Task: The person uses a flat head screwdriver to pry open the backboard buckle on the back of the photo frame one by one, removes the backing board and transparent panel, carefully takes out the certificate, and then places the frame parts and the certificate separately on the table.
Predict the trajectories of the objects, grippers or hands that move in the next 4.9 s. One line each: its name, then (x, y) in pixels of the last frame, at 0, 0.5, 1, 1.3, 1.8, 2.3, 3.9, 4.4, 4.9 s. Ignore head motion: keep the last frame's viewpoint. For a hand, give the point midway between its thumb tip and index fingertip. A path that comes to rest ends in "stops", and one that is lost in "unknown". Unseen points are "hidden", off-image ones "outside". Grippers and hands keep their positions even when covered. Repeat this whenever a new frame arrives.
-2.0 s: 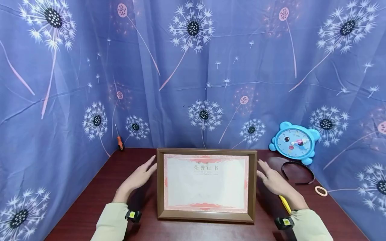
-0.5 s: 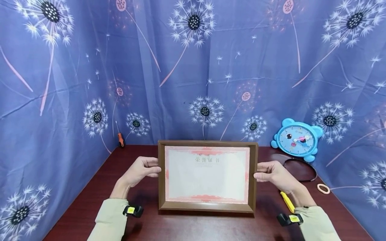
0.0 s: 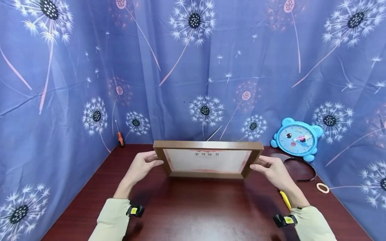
brown wooden photo frame: (207, 159) (206, 160) (207, 167) (207, 174) (208, 179) stops
left hand: (166, 157) (167, 159) (169, 160) (170, 170) (171, 177) stops
right hand: (251, 162) (250, 165) (249, 165) (249, 171) (247, 177) (246, 179) (271, 179) unknown

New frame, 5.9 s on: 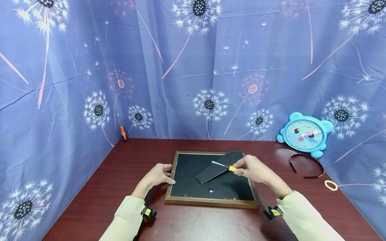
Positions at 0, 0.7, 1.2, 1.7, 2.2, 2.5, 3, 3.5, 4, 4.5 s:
yellow-handled flat head screwdriver: (232, 169) (196, 174) (191, 173) (190, 172) (187, 170) (187, 170) (182, 168) (174, 167) (174, 167) (184, 165)
right hand: (236, 171) (200, 173) (193, 174) (192, 174) (190, 171) (190, 171) (187, 168) (177, 162) (171, 161) (168, 161)

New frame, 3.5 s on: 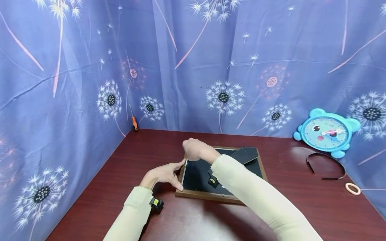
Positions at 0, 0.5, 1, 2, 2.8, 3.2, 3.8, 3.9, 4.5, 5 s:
yellow-handled flat head screwdriver: (186, 161) (186, 162) (196, 160) (216, 156) (213, 156) (212, 156) (211, 153) (211, 152) (210, 144) (212, 140)
right hand: (189, 156) (183, 155) (180, 155) (219, 159) (218, 158) (217, 160) (217, 156) (217, 153) (215, 142) (212, 138)

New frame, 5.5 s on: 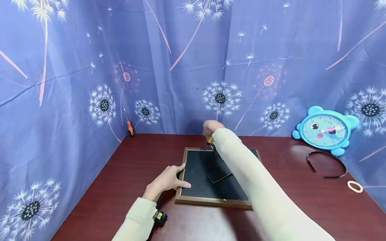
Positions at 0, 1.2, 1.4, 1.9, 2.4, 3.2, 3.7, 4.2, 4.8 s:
brown wooden photo frame: (221, 176) (221, 176) (221, 176) (221, 176) (224, 176) (224, 178) (225, 178) (227, 182) (222, 178)
yellow-handled flat head screwdriver: (210, 141) (217, 174) (215, 176) (218, 163) (241, 146) (244, 147) (253, 156) (263, 167) (258, 180)
left hand: (190, 174) (189, 173) (189, 174) (188, 178) (186, 181) (187, 181) (183, 170) (187, 159) (195, 157)
right hand: (210, 139) (219, 173) (216, 177) (219, 165) (242, 151) (245, 154) (256, 161) (267, 177) (257, 193)

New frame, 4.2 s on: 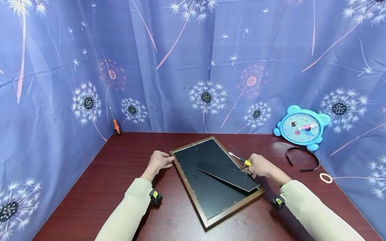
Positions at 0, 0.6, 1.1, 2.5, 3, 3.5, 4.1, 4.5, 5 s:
yellow-handled flat head screwdriver: (246, 163) (241, 174) (241, 175) (234, 157) (206, 154) (201, 152) (199, 151) (198, 150) (190, 148)
left hand: (174, 157) (182, 154) (183, 156) (183, 162) (183, 164) stops
right hand: (249, 172) (240, 187) (240, 189) (234, 165) (209, 155) (206, 154) (203, 152) (204, 151) (194, 144)

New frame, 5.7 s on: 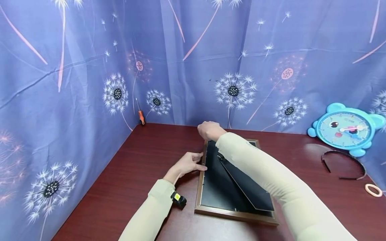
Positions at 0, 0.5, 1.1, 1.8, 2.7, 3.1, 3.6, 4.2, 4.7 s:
yellow-handled flat head screwdriver: hidden hidden hidden (230, 170) (224, 186) (223, 185) (219, 181) (204, 181) hidden
left hand: (207, 161) (207, 160) (207, 161) (206, 159) (207, 170) (207, 170) (207, 170) (209, 181) (204, 186)
right hand: (207, 135) (200, 134) (210, 135) (232, 172) (227, 188) (226, 188) (224, 184) (206, 176) (198, 175)

